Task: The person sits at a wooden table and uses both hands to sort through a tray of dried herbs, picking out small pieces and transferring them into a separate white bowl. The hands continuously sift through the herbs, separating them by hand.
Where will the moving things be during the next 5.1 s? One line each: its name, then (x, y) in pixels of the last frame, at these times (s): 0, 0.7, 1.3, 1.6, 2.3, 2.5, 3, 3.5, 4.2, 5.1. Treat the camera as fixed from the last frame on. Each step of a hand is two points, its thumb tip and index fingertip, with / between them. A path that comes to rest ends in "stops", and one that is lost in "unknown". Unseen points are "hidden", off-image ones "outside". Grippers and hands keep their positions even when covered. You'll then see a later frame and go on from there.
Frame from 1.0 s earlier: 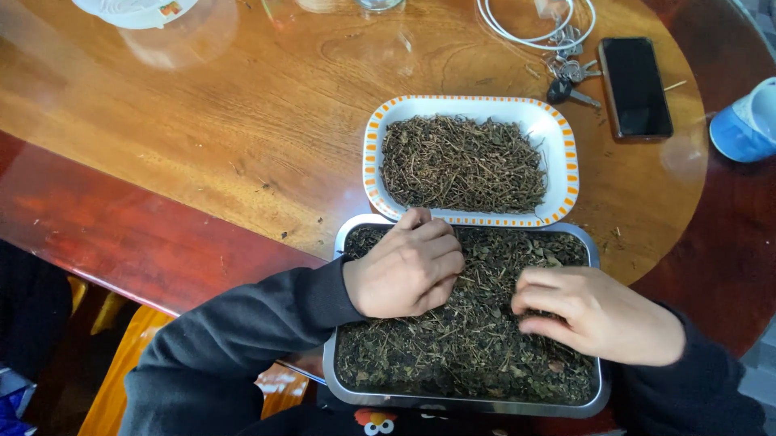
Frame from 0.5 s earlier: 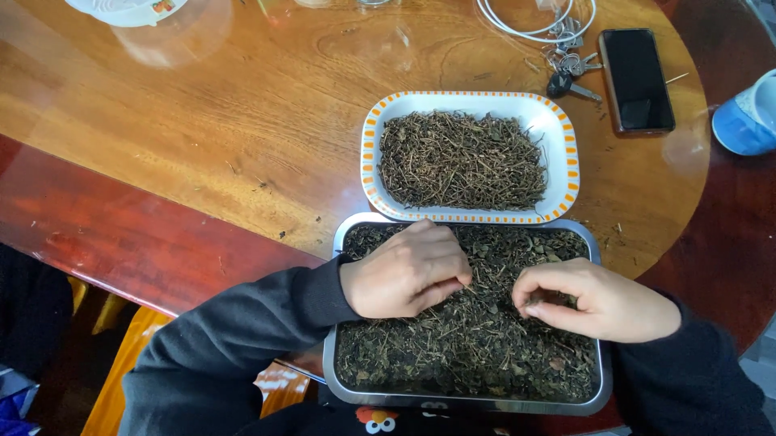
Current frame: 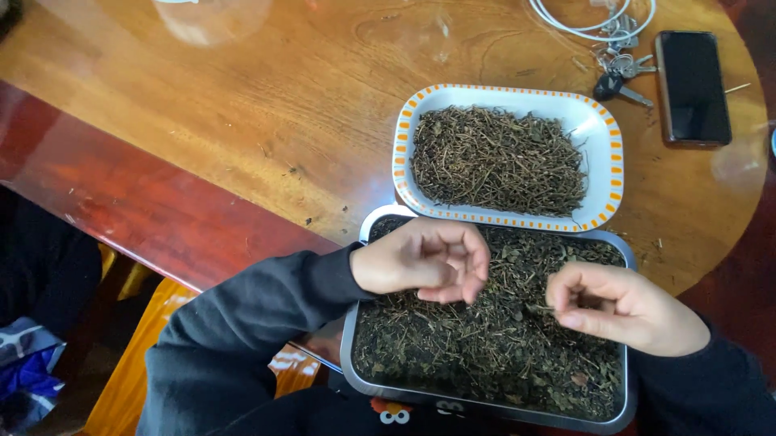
left hand: (457, 283)/(478, 278) (455, 300)/(450, 309) (457, 230)/(453, 237) (430, 299)/(441, 261) (458, 283)/(438, 253) (465, 332)/(438, 277) (432, 280)/(425, 264) (438, 286)/(438, 262) (464, 277)/(455, 284) (480, 291)/(473, 280)
right hand: (561, 321)/(561, 317) (555, 307)/(558, 306) (542, 297)/(542, 303) (517, 316)/(504, 287) (520, 369)/(509, 357) (520, 336)/(495, 292) (504, 330)/(493, 268) (525, 321)/(509, 292) (518, 321)/(517, 315) (527, 298)/(517, 290)

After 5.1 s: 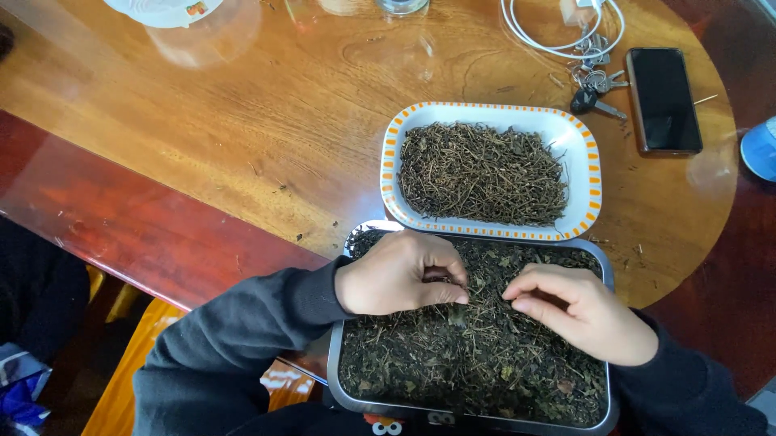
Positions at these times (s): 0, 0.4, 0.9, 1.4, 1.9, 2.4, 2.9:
left hand: (468, 301)/(461, 290) (463, 279)/(465, 277) (457, 271)/(458, 265) (461, 290)/(443, 289) (458, 265)/(458, 279) (423, 225)/(449, 248) (453, 326)/(432, 293)
right hand: (515, 306)/(504, 299) (483, 314)/(481, 308) (480, 305)/(481, 297) (507, 318)/(514, 320) (507, 306)/(517, 314) (472, 313)/(469, 294) (520, 281)/(513, 292)

